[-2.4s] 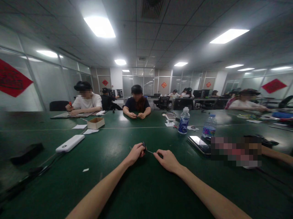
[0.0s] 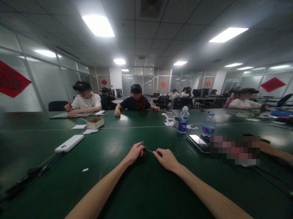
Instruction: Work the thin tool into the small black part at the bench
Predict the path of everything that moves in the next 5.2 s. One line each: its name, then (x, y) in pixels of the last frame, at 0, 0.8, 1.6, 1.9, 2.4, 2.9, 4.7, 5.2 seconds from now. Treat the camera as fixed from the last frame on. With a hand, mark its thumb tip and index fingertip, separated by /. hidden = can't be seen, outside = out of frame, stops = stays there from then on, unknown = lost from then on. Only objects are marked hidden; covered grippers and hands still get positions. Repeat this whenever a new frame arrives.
black smartphone: (198, 143) (198, 143) (198, 143) (198, 143) (198, 143) (197, 141) (189, 145) (189, 145)
right hand: (153, 151)/(155, 156) (153, 151)/(155, 157) (153, 153)/(155, 156) (153, 155)/(155, 156) (153, 154)/(154, 154) (194, 145)/(203, 142) unknown

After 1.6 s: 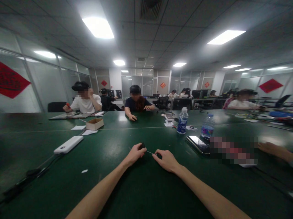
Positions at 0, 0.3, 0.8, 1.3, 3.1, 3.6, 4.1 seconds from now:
black smartphone: (198, 144) (198, 144) (198, 144) (197, 143) (188, 146) stops
right hand: (153, 154)/(154, 158) (153, 156)/(154, 158) (152, 155)/(154, 155) (193, 146)/(203, 143) unknown

